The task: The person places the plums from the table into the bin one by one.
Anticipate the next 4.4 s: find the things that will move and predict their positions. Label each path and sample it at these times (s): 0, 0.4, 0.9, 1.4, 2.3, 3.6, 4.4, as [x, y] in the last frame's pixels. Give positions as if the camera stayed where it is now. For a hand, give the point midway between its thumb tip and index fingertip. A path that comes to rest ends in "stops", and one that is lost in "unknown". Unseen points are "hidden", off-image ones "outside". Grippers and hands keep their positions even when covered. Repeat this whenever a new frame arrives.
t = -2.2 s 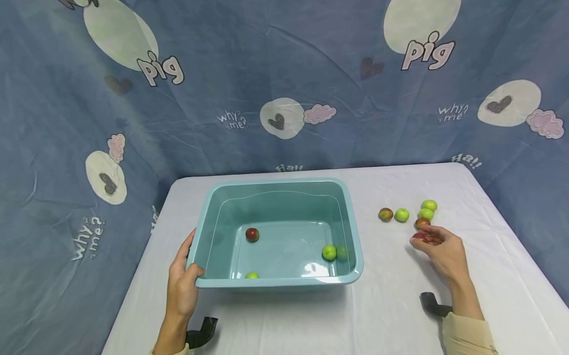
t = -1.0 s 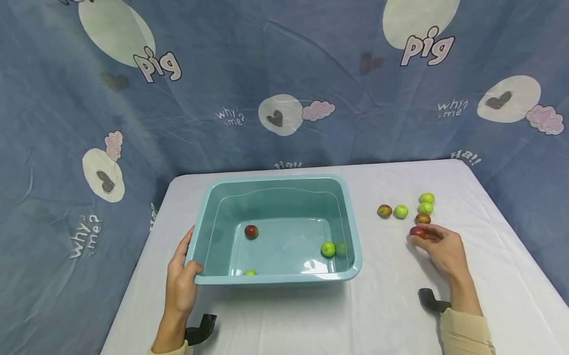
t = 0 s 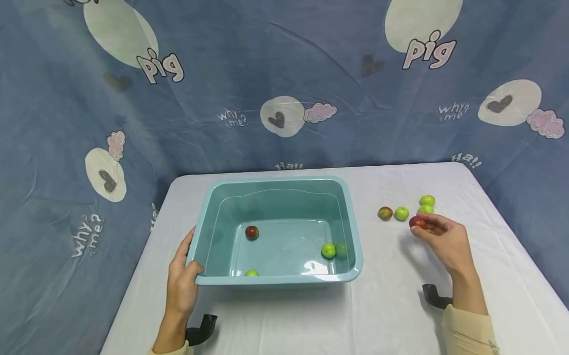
dark red plum: [417, 224] [415, 220] [408, 210] [399, 203] [381, 195] [329, 198] [285, 258]
right hand: [405, 222] [405, 217] [401, 208] [392, 199] [375, 190] [330, 191] [329, 189]

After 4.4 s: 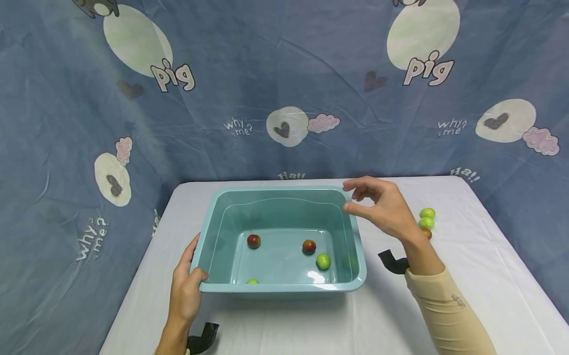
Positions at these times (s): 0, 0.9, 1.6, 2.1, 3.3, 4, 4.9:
right hand: [335, 197] [368, 194] [396, 195] [413, 198] [422, 212] [419, 220] [417, 225]

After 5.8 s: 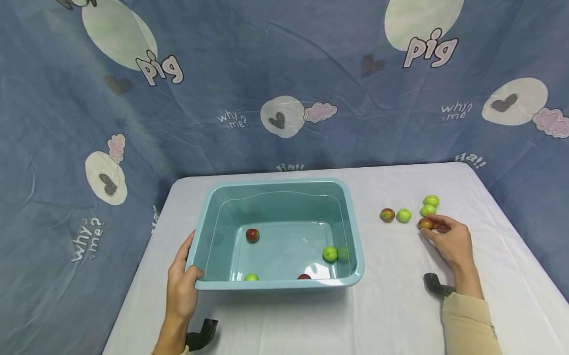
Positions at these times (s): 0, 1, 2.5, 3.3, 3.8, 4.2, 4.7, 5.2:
red and yellow plum: [425, 225] [426, 217] [422, 200] [411, 193] [389, 191] [375, 191] [357, 194] [334, 200]
right hand: [415, 223] [415, 215] [412, 199] [402, 192] [382, 189] [370, 189] [354, 191] [334, 198]

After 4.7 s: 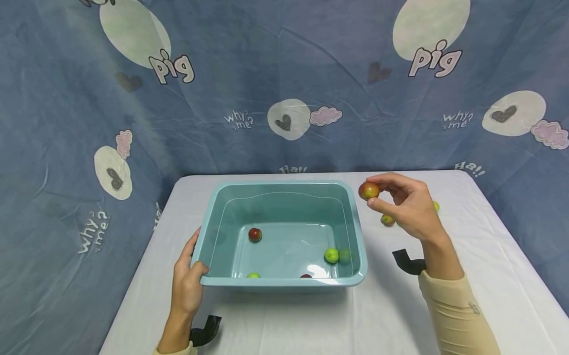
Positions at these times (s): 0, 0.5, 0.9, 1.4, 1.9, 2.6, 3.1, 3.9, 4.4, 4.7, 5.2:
red and yellow plum: [369, 191] [347, 196] [335, 200] [279, 241] stops
right hand: [359, 192] [339, 199] [328, 203] [332, 202] [349, 196] [378, 187] [396, 186] [418, 186] [432, 187] [431, 188] [429, 193]

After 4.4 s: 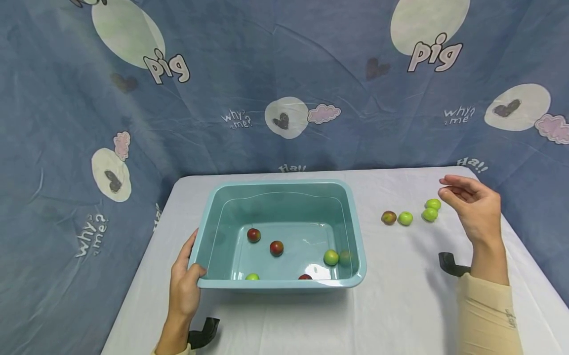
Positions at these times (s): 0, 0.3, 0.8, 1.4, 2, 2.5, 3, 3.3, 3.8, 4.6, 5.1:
green plum: [430, 214] [430, 214] [430, 214] [430, 214] [430, 214] [430, 214] [429, 214] [428, 215] [430, 211] [431, 204] [433, 200]
right hand: [432, 185] [432, 186] [430, 191] [426, 198] [427, 202] [422, 209] [419, 211] [419, 212] [420, 210] [420, 204] [422, 199]

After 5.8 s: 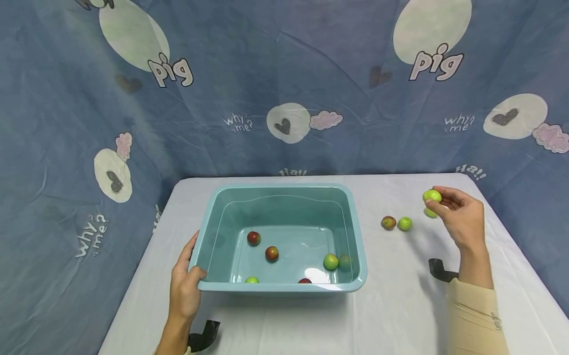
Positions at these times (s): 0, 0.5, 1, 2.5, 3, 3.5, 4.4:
green plum: [432, 197] [427, 193] [415, 190] [364, 194] [348, 196] [328, 224] [328, 224]
right hand: [421, 196] [414, 191] [403, 188] [353, 195] [337, 198] [326, 198] [347, 195]

